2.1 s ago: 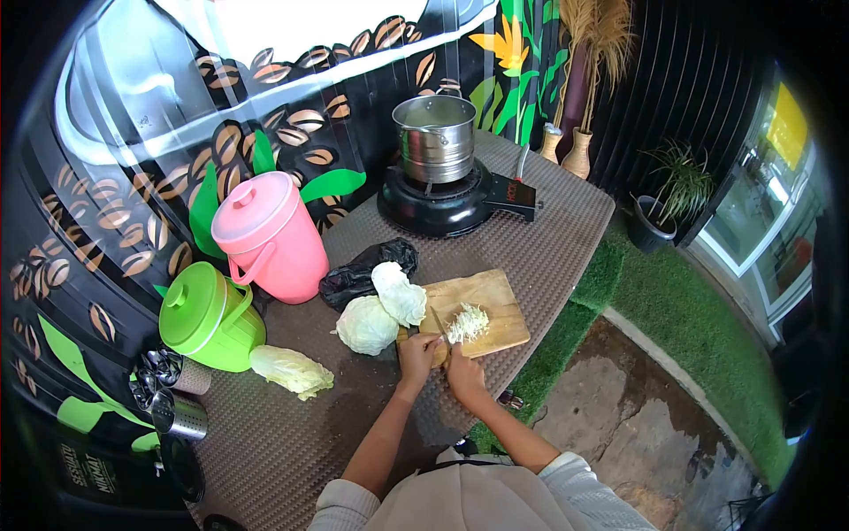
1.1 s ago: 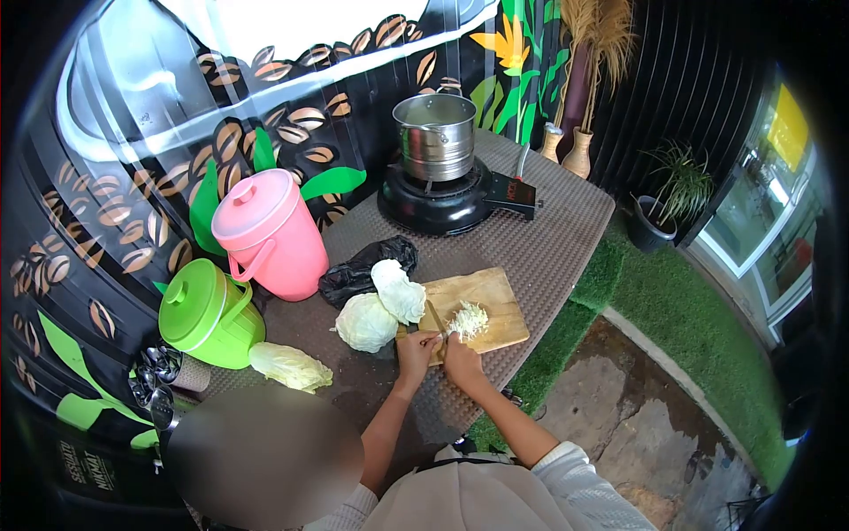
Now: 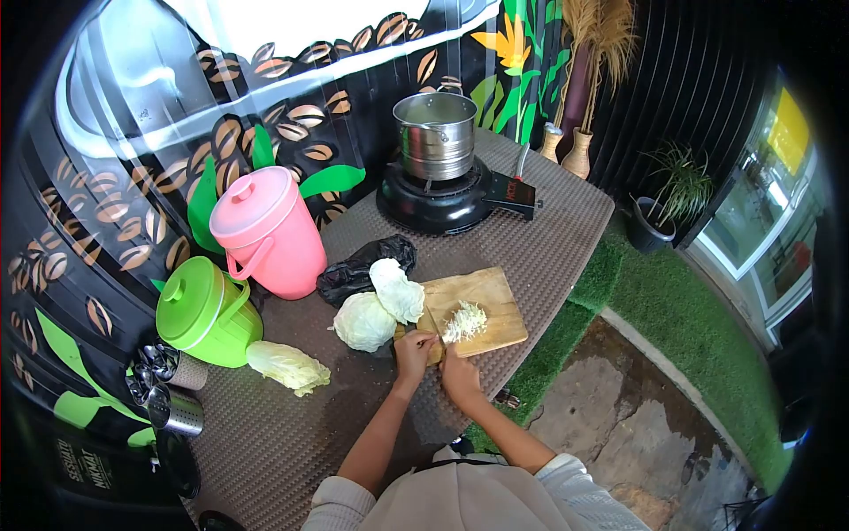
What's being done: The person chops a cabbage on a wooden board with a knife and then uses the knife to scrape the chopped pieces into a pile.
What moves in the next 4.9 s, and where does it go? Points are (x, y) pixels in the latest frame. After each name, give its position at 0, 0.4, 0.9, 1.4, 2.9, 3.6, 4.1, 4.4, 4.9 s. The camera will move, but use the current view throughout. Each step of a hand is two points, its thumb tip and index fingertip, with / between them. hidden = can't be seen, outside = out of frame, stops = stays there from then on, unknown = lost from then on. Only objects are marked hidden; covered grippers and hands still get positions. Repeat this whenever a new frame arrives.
right hand: (442, 358)/(453, 355) (441, 355)/(451, 351) (441, 354)/(452, 351) (460, 358)/(471, 353) (457, 364)/(467, 361) (457, 356)/(466, 353) (451, 355)/(458, 350) stops

